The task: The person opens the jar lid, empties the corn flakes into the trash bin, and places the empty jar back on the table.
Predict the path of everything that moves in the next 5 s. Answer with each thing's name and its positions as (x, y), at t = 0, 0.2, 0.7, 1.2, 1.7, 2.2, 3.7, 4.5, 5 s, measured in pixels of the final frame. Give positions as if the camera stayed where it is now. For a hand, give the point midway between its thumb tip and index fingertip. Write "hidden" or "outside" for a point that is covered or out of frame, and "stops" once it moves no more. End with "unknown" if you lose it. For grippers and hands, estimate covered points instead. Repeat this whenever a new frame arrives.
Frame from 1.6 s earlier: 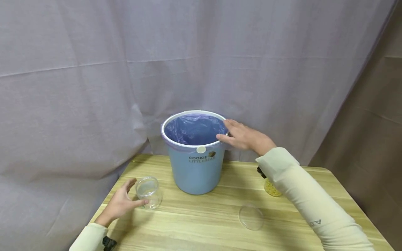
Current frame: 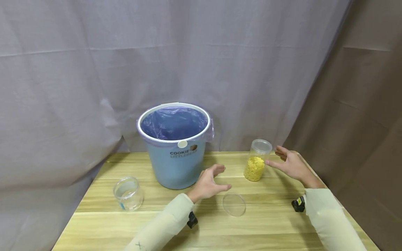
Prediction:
tall clear jar of corn flakes: (257, 161) (257, 161) (257, 161) (258, 162) (254, 162) (248, 160) (202, 193) (188, 205) (182, 214)
small clear plastic lid: (262, 146) (262, 146) (262, 146) (262, 147) (258, 146) (254, 144) (218, 183) (206, 195) (201, 202)
left hand: (235, 175) (243, 169) (256, 161) (263, 160) (261, 161) (256, 159) (210, 194) (197, 207) (194, 214)
right hand: (277, 152) (276, 152) (272, 149) (270, 148) (265, 149) (260, 147) (221, 185) (210, 199) (207, 203)

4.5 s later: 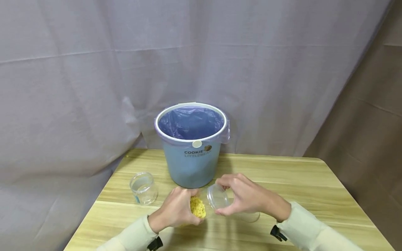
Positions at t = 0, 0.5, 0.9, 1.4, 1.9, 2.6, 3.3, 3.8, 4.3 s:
tall clear jar of corn flakes: (199, 206) (193, 214) stops
small clear plastic lid: (218, 197) (212, 204) (210, 202) (210, 203) (211, 205) stops
left hand: (208, 208) (205, 216) stops

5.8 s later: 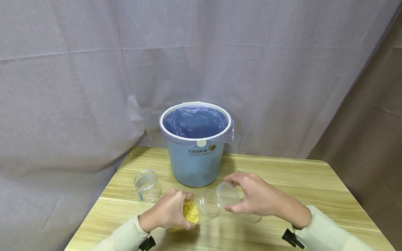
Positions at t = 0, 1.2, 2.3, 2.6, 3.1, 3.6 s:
tall clear jar of corn flakes: (190, 212) (181, 213) (162, 202) (151, 189) (135, 159) (135, 132)
small clear plastic lid: (229, 197) (226, 218) (227, 220) stops
left hand: (201, 212) (192, 216) (173, 205) (164, 192) (148, 162) (146, 134)
right hand: (230, 195) (232, 217) (233, 189) (236, 167) (238, 130) (228, 120)

